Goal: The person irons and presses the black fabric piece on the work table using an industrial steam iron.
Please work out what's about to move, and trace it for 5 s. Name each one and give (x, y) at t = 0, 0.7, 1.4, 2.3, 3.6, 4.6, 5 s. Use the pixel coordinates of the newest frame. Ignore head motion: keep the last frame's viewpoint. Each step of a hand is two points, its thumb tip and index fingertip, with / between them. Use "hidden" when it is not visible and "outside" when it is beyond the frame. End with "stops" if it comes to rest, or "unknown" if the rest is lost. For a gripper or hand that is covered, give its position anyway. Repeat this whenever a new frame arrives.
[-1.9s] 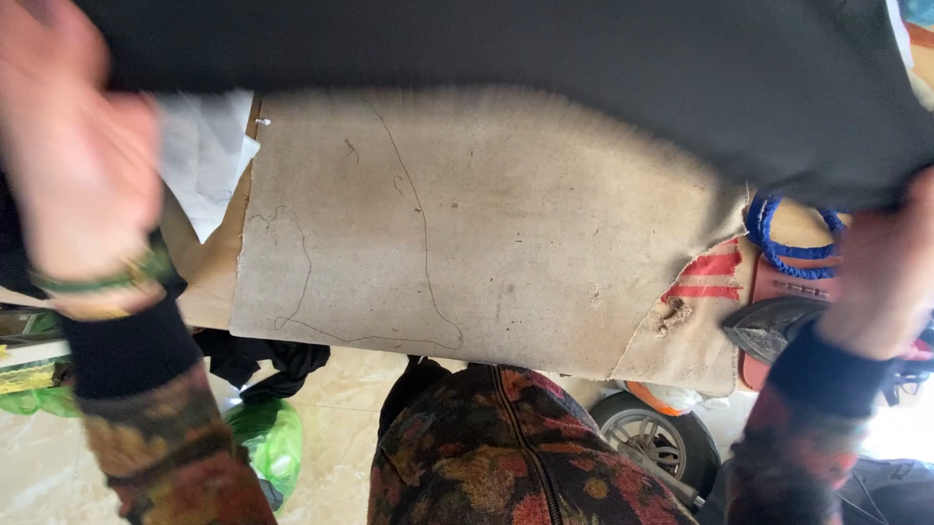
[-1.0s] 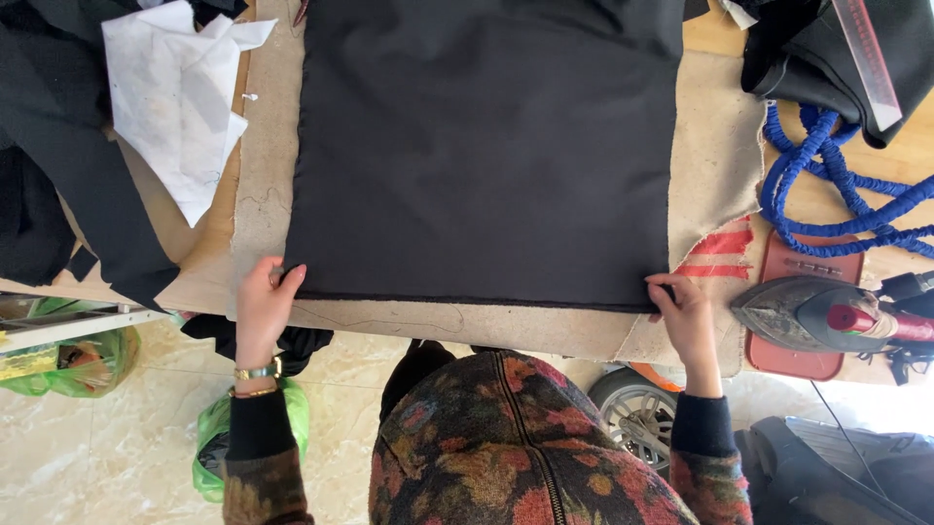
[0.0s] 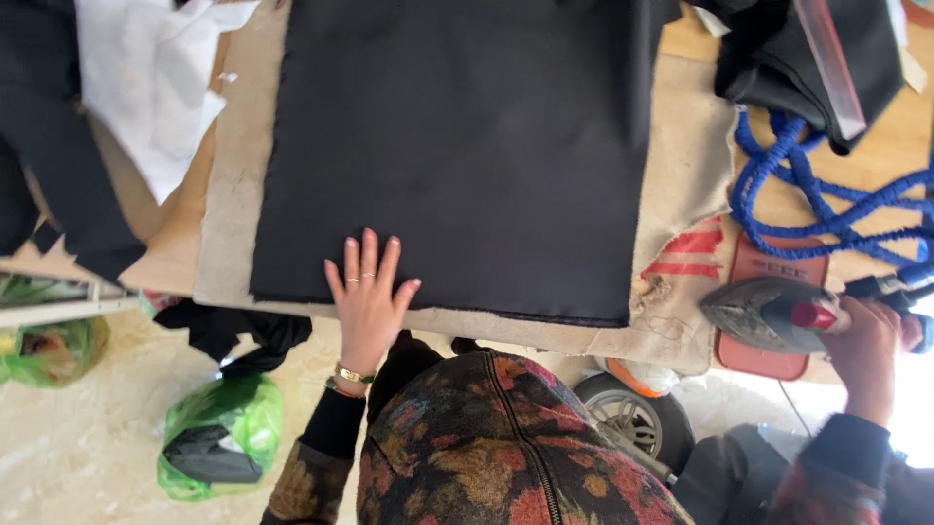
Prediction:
steam iron with blue hose: (788, 314) (529, 235) (397, 207) (409, 203) (404, 245) (398, 256) (365, 258)
left hand: (418, 283)/(395, 241) (382, 281)/(341, 252) (407, 295)/(379, 268) (420, 312)/(410, 284) (420, 304)/(417, 299) (414, 304)/(412, 301) (411, 304)/(409, 300)
right hand: (818, 321)/(834, 314) (540, 238)/(570, 187) (424, 209)/(461, 184) (435, 207)/(464, 167) (436, 257)/(452, 214) (431, 264)/(445, 220) (394, 266)/(408, 222)

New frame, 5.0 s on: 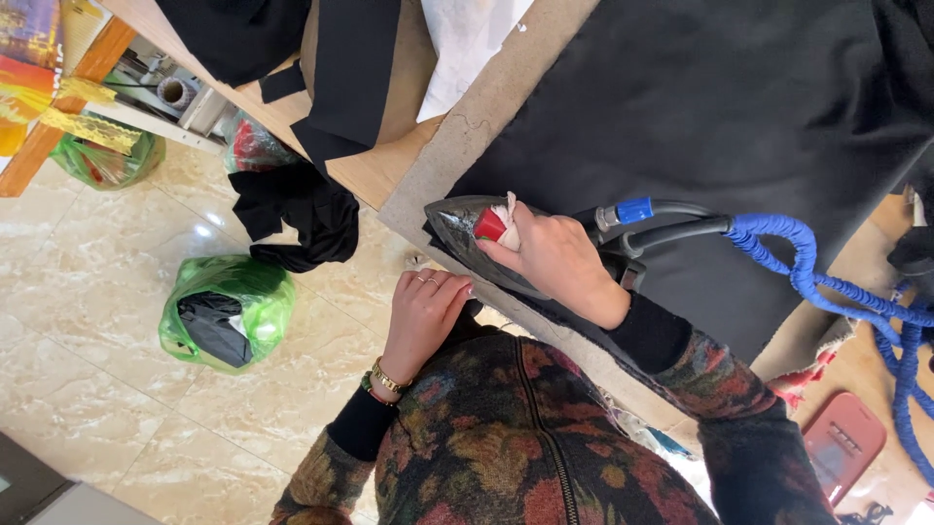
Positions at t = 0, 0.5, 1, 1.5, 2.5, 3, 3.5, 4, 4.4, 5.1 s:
steam iron with blue hose: (504, 245) (504, 246) (536, 249) (520, 238) (525, 236) (543, 267) (552, 273) (537, 222) (529, 228) (512, 258)
left hand: (471, 289)/(471, 283) (472, 289)/(472, 284) (470, 284)/(467, 275) (473, 288)/(472, 275) (477, 156)/(484, 130) (461, 69)/(467, 66) (454, 76)/(457, 64) stops
right hand: (483, 249)/(513, 213) (487, 250)/(517, 216) (520, 254)/(561, 228) (503, 230)/(542, 202) (503, 222)/(549, 208) (512, 278)/(554, 242) (549, 257)/(587, 289) (540, 195)/(570, 226) (523, 211)/(561, 226) (488, 257)/(532, 249)

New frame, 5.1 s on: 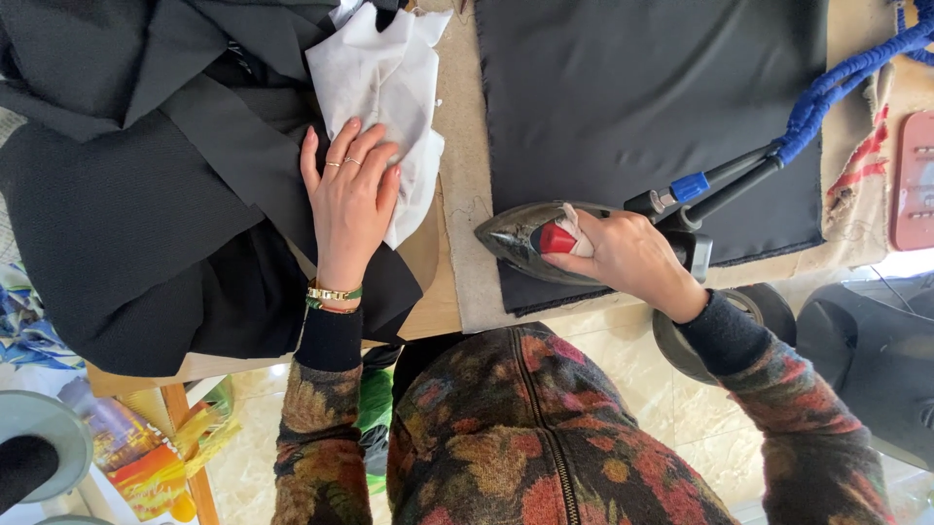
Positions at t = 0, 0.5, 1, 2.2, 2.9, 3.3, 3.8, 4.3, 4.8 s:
steam iron with blue hose: (566, 244) (566, 246) (569, 253) (569, 181) (534, 96) (539, 136) (536, 163) (544, 213) (543, 212)
right hand: (550, 261)/(573, 221) (557, 281)/(579, 236) (556, 294)/(580, 246) (553, 154)/(602, 162) (519, 36)/(561, 67) (521, 87)/(563, 113) (520, 138)/(559, 139) (525, 212)/(565, 189) (521, 219)/(566, 193)

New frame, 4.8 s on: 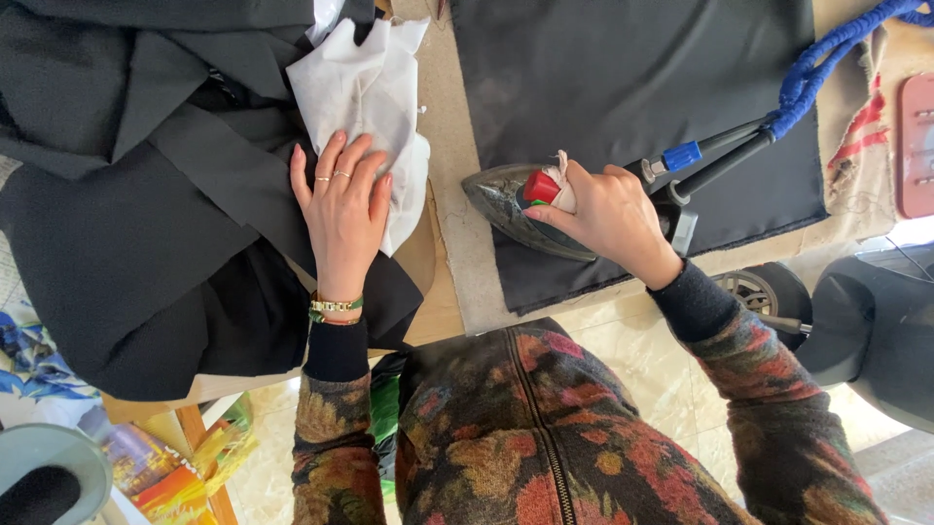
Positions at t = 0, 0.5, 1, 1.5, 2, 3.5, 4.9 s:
steam iron with blue hose: (549, 209) (558, 217) (574, 215) (642, 196) (645, 231) (650, 178) (584, 223)
left hand: (391, 169)/(381, 159) (388, 164)/(379, 154) (377, 166)/(375, 157) (367, 164)/(357, 155) (444, 173)/(435, 150) (491, 210)/(480, 187) (445, 198)/(455, 189)
right hand: (527, 217)/(570, 188) (541, 246)/(561, 195) (557, 231)/(590, 190) (628, 226)/(641, 174) (627, 278)/(659, 234) (633, 164)/(679, 151) (555, 245)/(590, 210)

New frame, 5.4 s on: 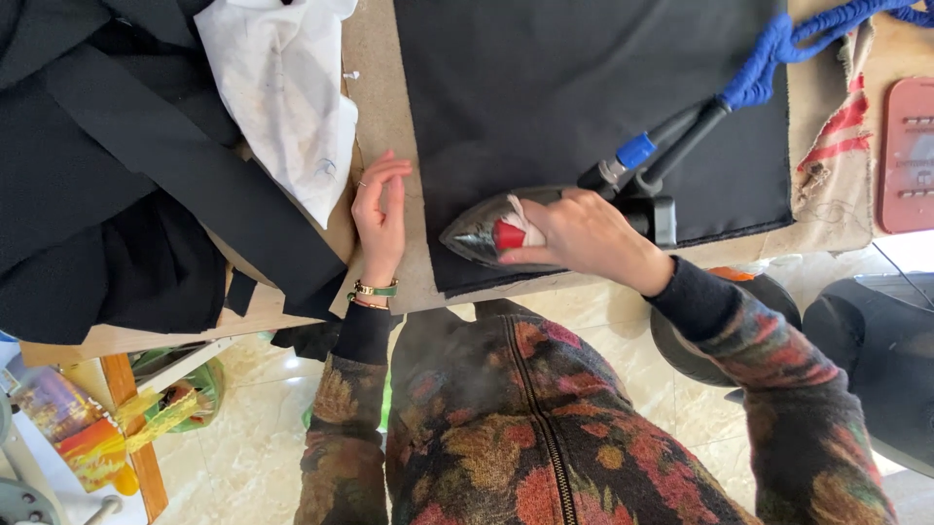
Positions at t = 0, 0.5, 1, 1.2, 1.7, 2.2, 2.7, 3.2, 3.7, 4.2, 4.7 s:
steam iron with blue hose: (530, 229) (563, 211) (676, 177) (671, 179) (675, 191) (724, 217) (716, 215) (714, 206) (717, 208) (729, 213) (744, 145)
left hand: (396, 173)/(411, 168) (391, 176)/(404, 175) (397, 181)/(404, 179) (445, 194)/(440, 184) (474, 245)/(464, 225) (471, 249)/(455, 227) (490, 257)/(474, 226) (482, 266)/(475, 230) (507, 222)/(478, 178) (500, 217)/(455, 183) (490, 217)/(442, 186)
right hand: (505, 264)/(528, 218) (543, 220)/(584, 182) (658, 182)/(715, 176) (648, 192)/(703, 176) (650, 217)/(694, 186) (703, 242)/(744, 212) (694, 238)/(742, 212) (690, 225)/(741, 206) (695, 233)/(747, 208) (704, 250)/(752, 217) (730, 124)/(786, 121)

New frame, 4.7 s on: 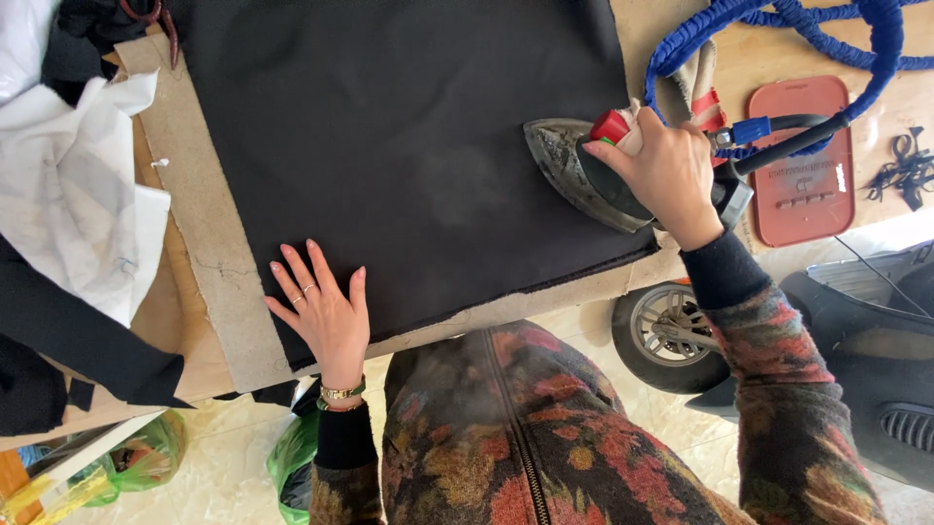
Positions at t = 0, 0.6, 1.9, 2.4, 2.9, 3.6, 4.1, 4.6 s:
steam iron with blue hose: (606, 171) (586, 196) (580, 187) (447, 187) (461, 148) (495, 206) (584, 126) (598, 111)
left hand: (362, 268)/(310, 243) (481, 297)/(477, 274) (477, 312)/(477, 294) (480, 313)/(477, 302) (473, 313)/(470, 300) (368, 275)/(317, 250) (368, 277)/(308, 248) (411, 280)/(364, 241)
right hand: (587, 152)/(642, 143) (564, 208)/(619, 183) (559, 193)/(607, 164) (418, 193)/(450, 155) (430, 125)/(476, 96) (472, 212)/(509, 178) (568, 95)/(622, 84) (582, 77)/(629, 63)

